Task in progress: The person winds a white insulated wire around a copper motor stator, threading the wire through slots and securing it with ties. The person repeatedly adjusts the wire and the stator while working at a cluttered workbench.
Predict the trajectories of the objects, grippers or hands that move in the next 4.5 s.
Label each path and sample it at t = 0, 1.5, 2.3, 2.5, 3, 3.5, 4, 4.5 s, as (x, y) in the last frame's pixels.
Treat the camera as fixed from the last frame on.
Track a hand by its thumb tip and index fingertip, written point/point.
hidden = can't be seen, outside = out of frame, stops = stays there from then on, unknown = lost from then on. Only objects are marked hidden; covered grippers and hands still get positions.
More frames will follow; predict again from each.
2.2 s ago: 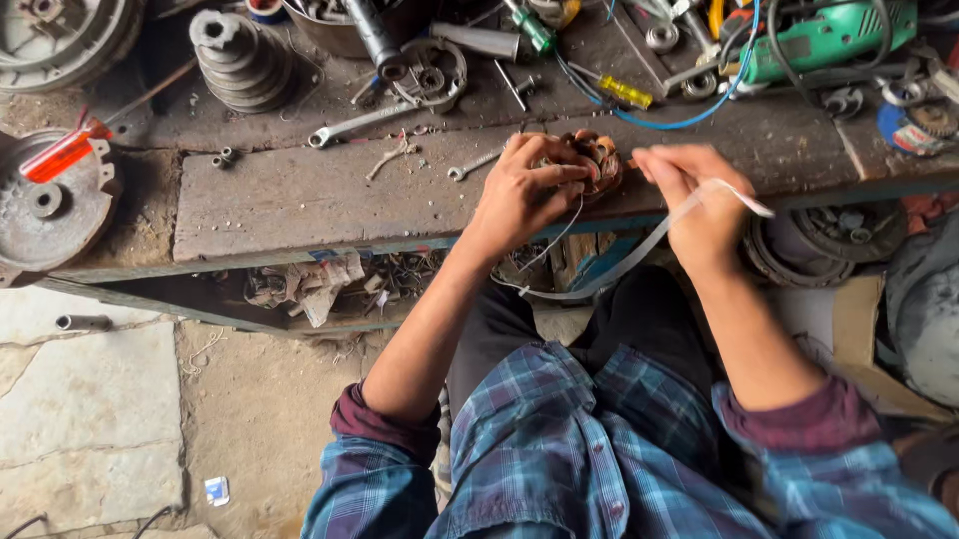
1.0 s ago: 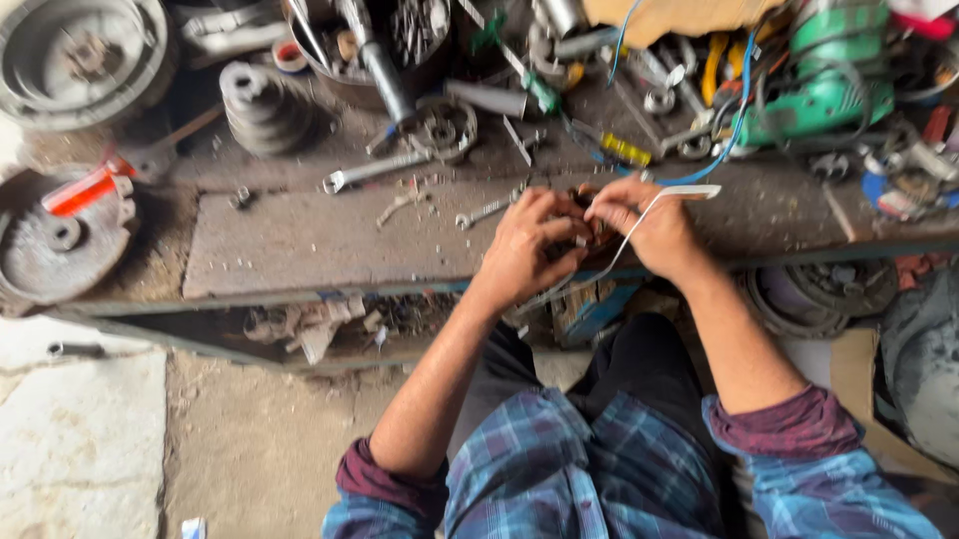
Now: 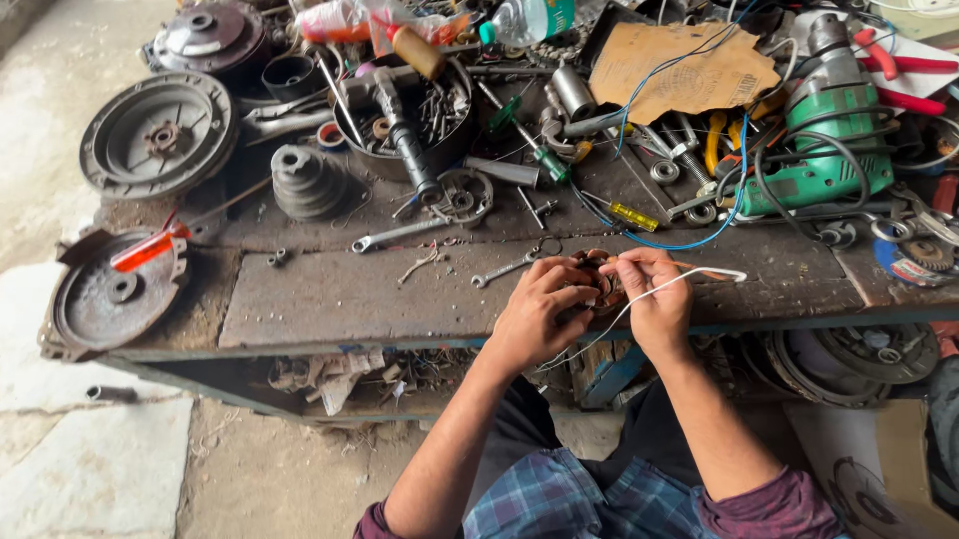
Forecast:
white insulated wire: (625, 307) (630, 312) (631, 317) (632, 322) stops
left hand: (586, 319)/(596, 293) (582, 305)/(587, 286) (585, 302)/(586, 286) (587, 301)/(584, 281) (593, 286)/(582, 280) (582, 284)/(581, 273) (579, 287)/(579, 277) (586, 311)/(584, 285)

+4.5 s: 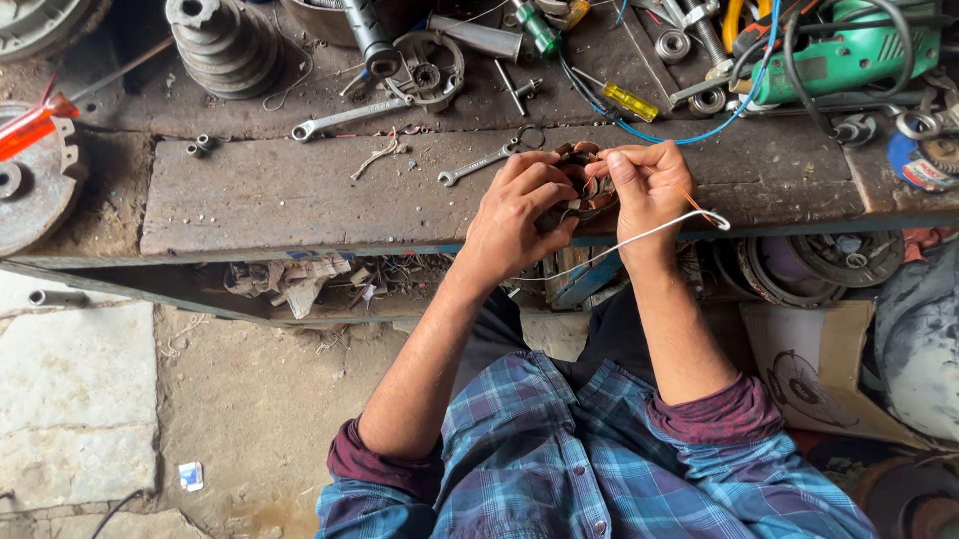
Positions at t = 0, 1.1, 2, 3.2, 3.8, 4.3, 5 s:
copper-wound motor stator: (578, 180) (572, 179) (577, 178) (591, 210) stops
white insulated wire: (617, 246) (609, 243) (593, 213) (563, 200) (568, 199) stops
left hand: (571, 226)/(571, 195) (573, 222)/(577, 195) (579, 222)/(584, 193) (592, 276)/(597, 264) (602, 237)/(572, 239) (586, 232)/(580, 227) (593, 234)/(583, 220)
right hand: (614, 156)/(626, 159) (598, 164)/(609, 162) (590, 169)/(595, 172) (607, 232)/(595, 242) (583, 253)/(580, 253) (610, 238)/(611, 227) (586, 253)/(588, 240)

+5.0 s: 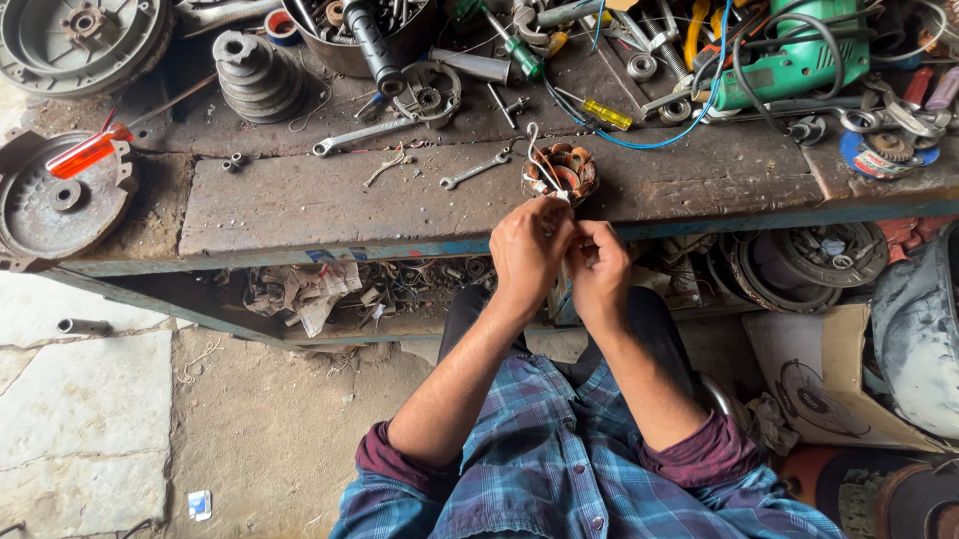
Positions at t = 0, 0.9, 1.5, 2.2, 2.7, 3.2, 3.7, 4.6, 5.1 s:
white insulated wire: (554, 186) (551, 234) (549, 236) (562, 218) (551, 241) (550, 243) (555, 249) (552, 247) (602, 250)
left hand: (571, 215)/(562, 204) (557, 289)/(556, 280) (556, 207)/(544, 206) (554, 221)/(547, 220) (561, 225)/(566, 237) (553, 219)/(559, 225) (558, 232)/(562, 229) (577, 147)/(583, 164) (582, 163)/(596, 114)
right hand: (570, 240)/(571, 228) (573, 231)/(564, 226) (572, 234)/(571, 222) (563, 229)/(568, 229) (553, 265)/(550, 264) (569, 231)/(580, 220) (568, 221)/(572, 219) (566, 226)/(568, 228) (670, 285)/(669, 286)

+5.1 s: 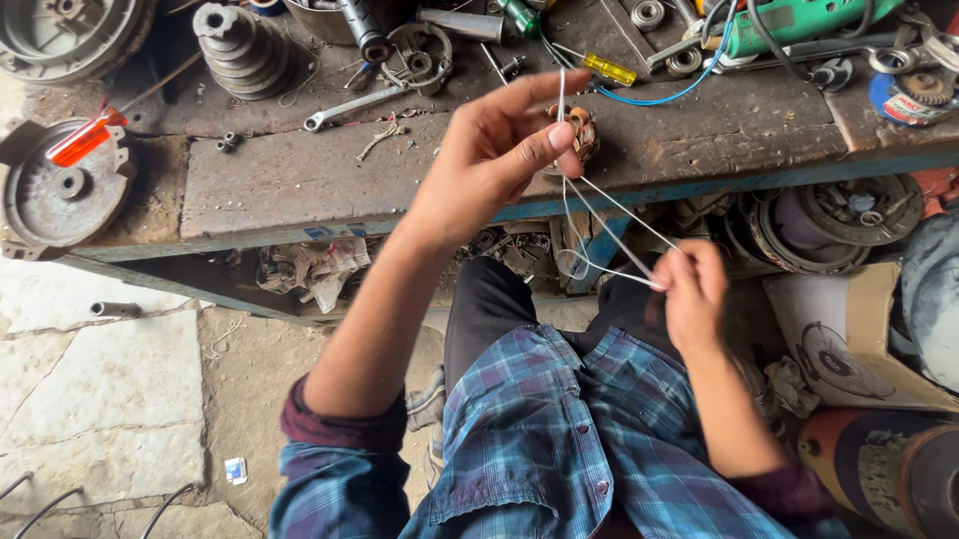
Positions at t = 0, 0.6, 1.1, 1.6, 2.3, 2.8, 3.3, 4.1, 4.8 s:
white insulated wire: (599, 225) (612, 232) (617, 207) (624, 221) (604, 234) (547, 241) (518, 231) (580, 212) (555, 181)
left hand: (567, 135)/(582, 76) (591, 257)/(602, 132) (480, 321)/(488, 180) (501, 353)/(518, 225) (562, 281)/(554, 86) (430, 273)/(421, 116) (519, 90)/(506, 103) (547, 85)/(540, 89) (565, 80)/(563, 82)
right hand: (676, 256)/(674, 257) (710, 292)/(706, 297) (740, 265)/(741, 268) (755, 254)/(751, 257) (718, 295)/(717, 298) (746, 253)/(752, 249) (749, 339)/(750, 339) (747, 400)/(746, 391) (640, 306)/(631, 310)

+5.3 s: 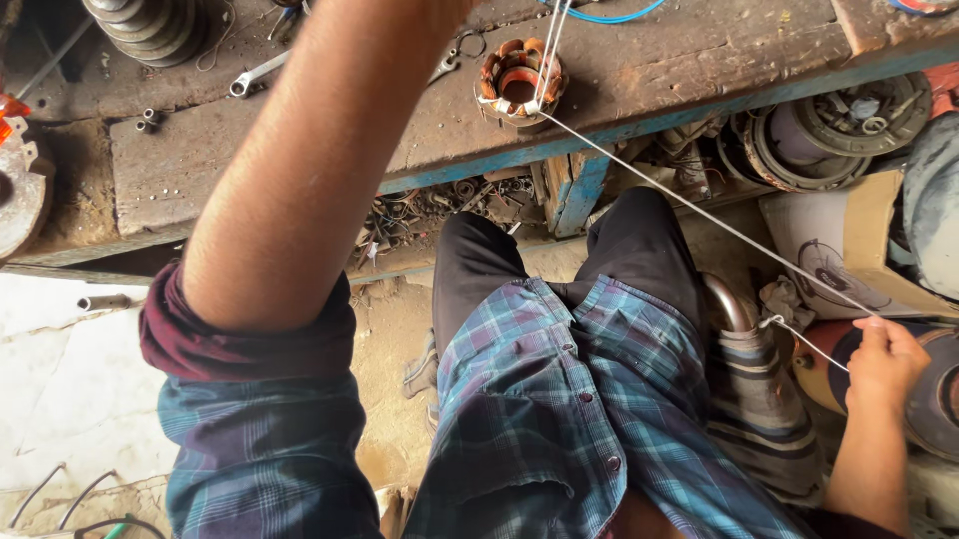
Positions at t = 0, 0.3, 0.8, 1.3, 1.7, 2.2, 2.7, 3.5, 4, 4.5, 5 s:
white insulated wire: (614, 159) (627, 162) (614, 201) (622, 202) (643, 206) (650, 213) (651, 219) (672, 212) (651, 244) (636, 250) (602, 240)
right hand: (875, 313)/(859, 319) (896, 330)/(883, 333) (770, 271)/(798, 257) (673, 251)/(676, 278) (720, 266)/(715, 292) (742, 288)/(739, 313) (735, 288)/(733, 310) (827, 303)/(810, 308) (827, 327)/(834, 360) (796, 330)/(793, 362) (698, 294)/(693, 303)

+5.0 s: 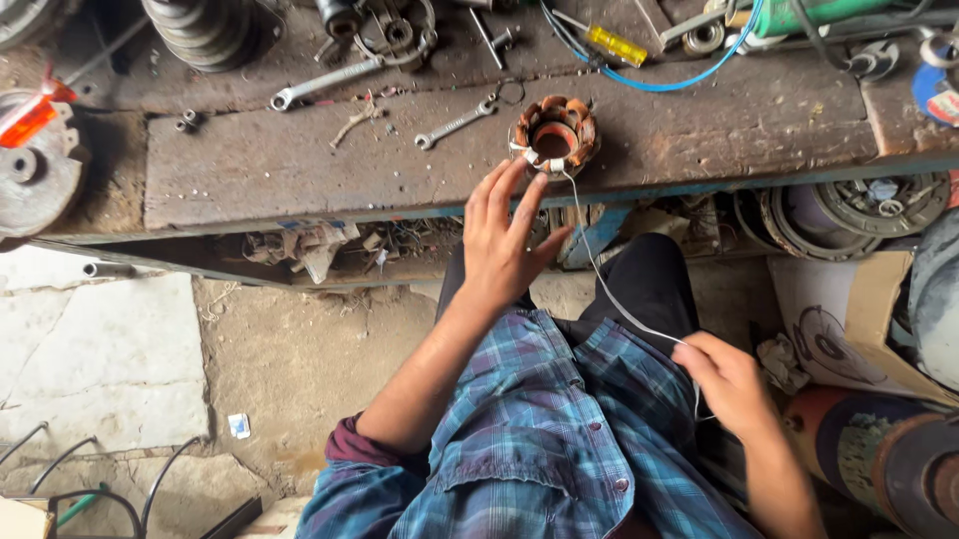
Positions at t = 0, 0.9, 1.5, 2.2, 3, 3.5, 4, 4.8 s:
white insulated wire: (604, 284) (585, 169) (562, 64) outside (544, 5) outside outside (546, 52)
left hand: (560, 225)/(533, 166) (544, 113)/(534, 110) (547, 25)/(543, 29) outside outside outside outside (553, 18)/(547, 7)
right hand: (687, 353)/(681, 360) (581, 99)/(592, 109) (583, 24)/(579, 31) outside (571, 28)/(570, 43) outside outside (589, 33)/(592, 36)

